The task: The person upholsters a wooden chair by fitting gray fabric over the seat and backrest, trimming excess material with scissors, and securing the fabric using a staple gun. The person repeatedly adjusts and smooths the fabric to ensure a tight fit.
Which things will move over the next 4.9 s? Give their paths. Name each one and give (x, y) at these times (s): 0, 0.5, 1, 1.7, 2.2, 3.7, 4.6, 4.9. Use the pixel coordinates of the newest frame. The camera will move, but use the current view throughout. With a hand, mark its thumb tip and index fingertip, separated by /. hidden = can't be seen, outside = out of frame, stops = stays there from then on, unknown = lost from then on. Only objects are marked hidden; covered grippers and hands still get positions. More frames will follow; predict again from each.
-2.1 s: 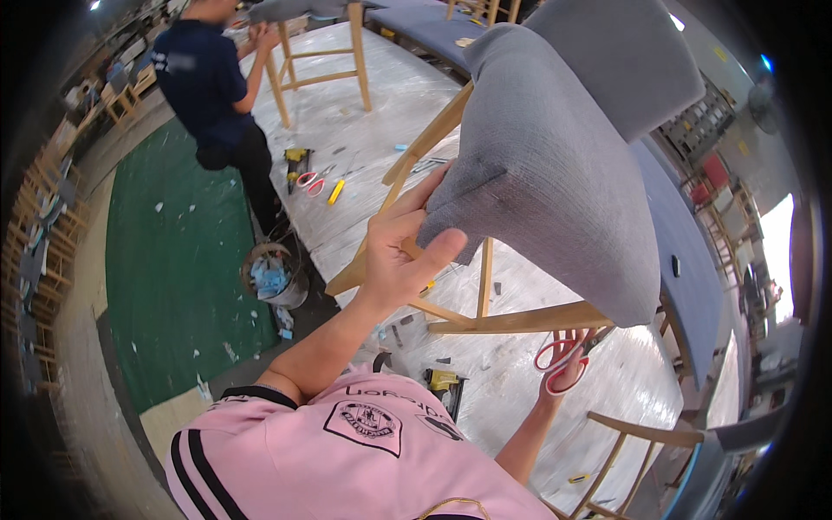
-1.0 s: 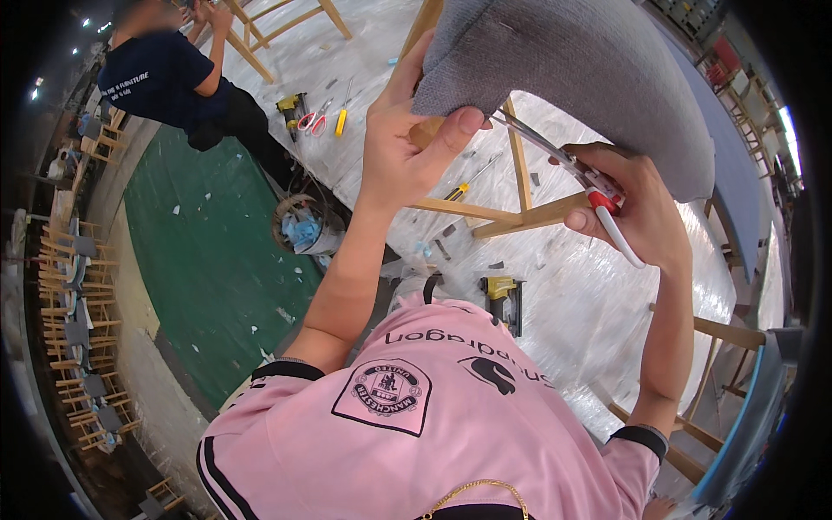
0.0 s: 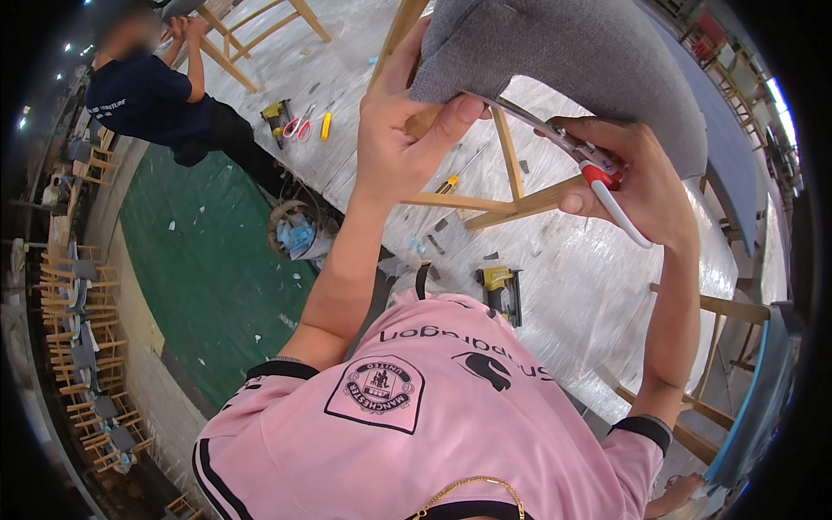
wooden chair with gray upholstery: (546, 55) (553, 54) (566, 54) (586, 56) (563, 55) (441, 104) (468, 57) (468, 57)
red and white scissors: (578, 156) (581, 154) (582, 147) (588, 133) (713, 243) (622, 147) (545, 298) (545, 298)
small gray fabric scrap: hidden hidden hidden (486, 82) (409, 114) hidden hidden hidden
left hand: (473, 107)/(459, 65) (483, 114)/(475, 91) (499, 117)/(493, 95) (514, 107)/(506, 84) (445, 123)/(437, 81) (403, 189)/(423, 188) (408, 268)/(398, 268) (455, 287)/(455, 281)
right hand: (550, 219)/(562, 138) (548, 212)/(558, 136) (547, 203)/(561, 133) (551, 188)/(552, 134) (716, 229)/(712, 209) (615, 131)/(607, 127) (465, 278)/(464, 281) (471, 278)/(476, 287)

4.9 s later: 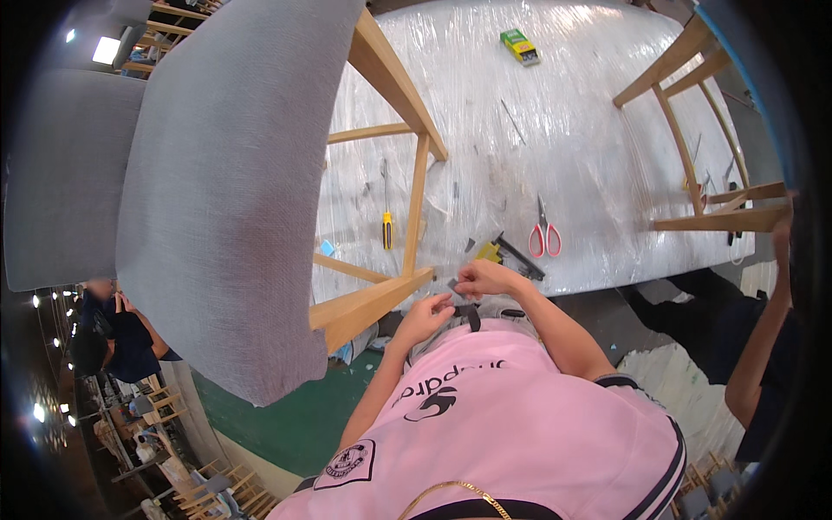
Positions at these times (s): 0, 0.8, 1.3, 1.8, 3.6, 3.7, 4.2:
wooden chair with gray upholstery: (241, 208) (241, 208) (233, 157) (226, 135) (261, 71) (267, 69) (257, 56)
long yellow-handled screwdriver: (386, 214) (386, 214) hidden hidden (449, 174) (453, 177) (429, 175)
left hand: (451, 308)/(451, 300) (350, 319)/(348, 316) (237, 402)/(216, 351) (230, 379)/(184, 350) (237, 17)/outside (235, 19)/outside (237, 63)/outside
right hand: (456, 291)/(469, 292) (532, 277)/(534, 281) (420, 243)/(413, 222) (409, 244)/(394, 230) (471, 217)/(454, 176) (469, 216)/(453, 175) (452, 214)/(440, 176)

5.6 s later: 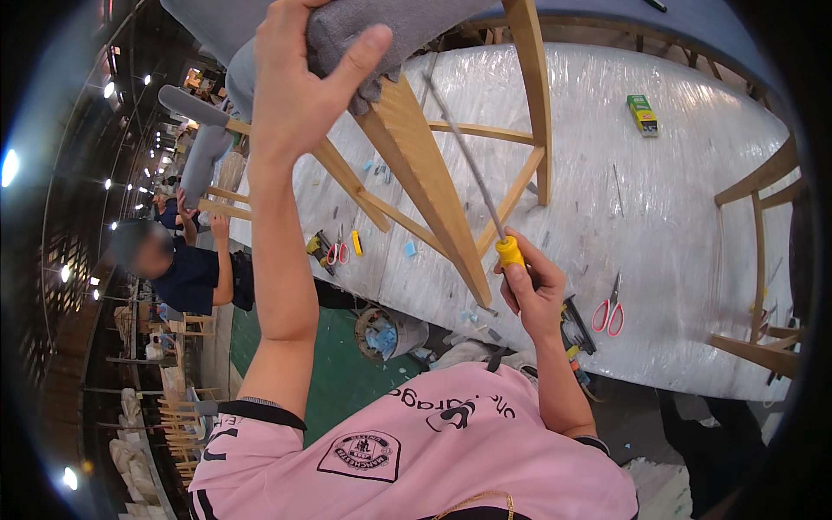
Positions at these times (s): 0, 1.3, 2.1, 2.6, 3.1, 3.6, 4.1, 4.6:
wooden chair with gray upholstery: (387, 71) (359, 96) (360, 88) (368, 77) (384, 61) (337, 80) (320, 66) (333, 63)
long yellow-handled screwdriver: (501, 231) (477, 221) (463, 223) (467, 223) (445, 208) (524, 243) (525, 273) (454, 240)
left hand: (370, 39)/outside (319, 1)/outside (324, 3)/outside (344, 12)/outside (374, 34)/outside (336, 45)/outside (365, 48)/outside (363, 61)/outside
right hand: (503, 267)/(498, 240) (483, 255)/(483, 224) (467, 255)/(469, 224) (475, 253)/(472, 221) (446, 243)/(448, 209) (519, 279)/(522, 245) (484, 309)/(532, 282) (429, 274)/(462, 256)

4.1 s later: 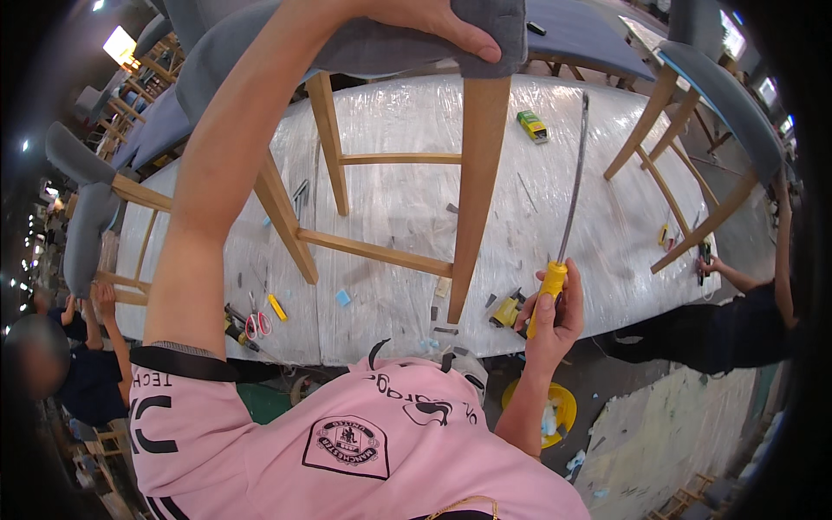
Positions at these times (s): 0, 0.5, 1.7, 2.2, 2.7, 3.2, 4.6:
wooden chair with gray upholstery: (377, 58) (383, 60) (387, 75) (388, 71) (379, 77) (386, 72) (388, 70)
long yellow-handled screwdriver: (563, 253) (505, 244) (507, 272) (503, 271) (501, 236) (512, 269) (509, 248)
left hand: (491, 54)/outside (472, 64)/outside outside outside outside outside outside
right hand: (543, 295)/(565, 260) (487, 284)/(514, 256) (491, 312)/(516, 283) (483, 310)/(513, 284) (477, 266)/(499, 248) (489, 302)/(515, 282) (489, 278)/(513, 258)

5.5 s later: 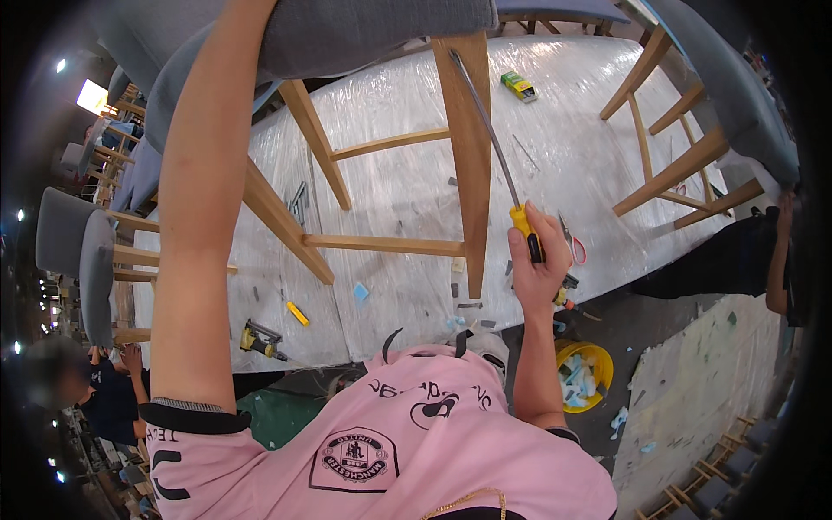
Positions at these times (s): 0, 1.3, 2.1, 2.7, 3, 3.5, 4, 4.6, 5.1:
wooden chair with gray upholstery: (345, 45) (318, 75) (328, 57) (339, 63) (337, 57) (349, 45) (374, 16) (405, 5) (413, 0)
long yellow-handled screwdriver: (514, 198) (570, 182) (568, 102) (560, 117) (542, 141) (534, 146) (511, 131) (506, 152) (500, 127)
left hand: outside (497, 31)/outside (470, 27)/outside (469, 49)/outside (468, 42)/outside (456, 25)/outside outside outside outside
right hand: (511, 232)/(526, 207) (573, 199)/(569, 191) (569, 109)/(597, 136) (558, 125)/(577, 153) (543, 151)/(554, 185) (544, 161)/(537, 181) (515, 158)/(503, 110) (508, 172)/(498, 126) (500, 132)/(484, 90)

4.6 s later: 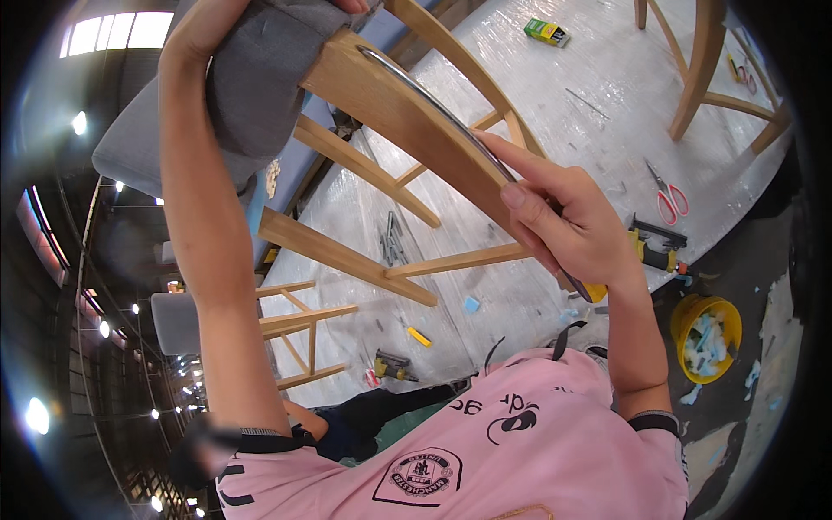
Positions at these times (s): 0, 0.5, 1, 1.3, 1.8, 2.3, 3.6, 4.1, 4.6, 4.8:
wooden chair with gray upholstery: (273, 104) (275, 94) (285, 109) (284, 110) (277, 125) (282, 132) (288, 163) (319, 110) (301, 102) (299, 98)
long yellow-handled screwdriver: (501, 169) (477, 143) (503, 181) (492, 174) (480, 171) (498, 163) (530, 145) (717, 326) (248, 64) outside
left hand: outside/(350, 6) outside/(351, 19) (308, 6)/(332, 40) outside/(316, 41) outside/(347, 37) (365, 2)/(366, 43) outside (242, 79)/(262, 70) (244, 66)/(272, 52) (233, 63)/(264, 45)
right hand: (510, 195)/(478, 138) (475, 153)/(439, 106) (520, 211)/(488, 164) (504, 197)/(468, 147) (495, 209)/(460, 148) (513, 198)/(482, 149) (539, 173)/(525, 145) (554, 216)/(655, 113) (218, 63)/outside (288, 17)/outside

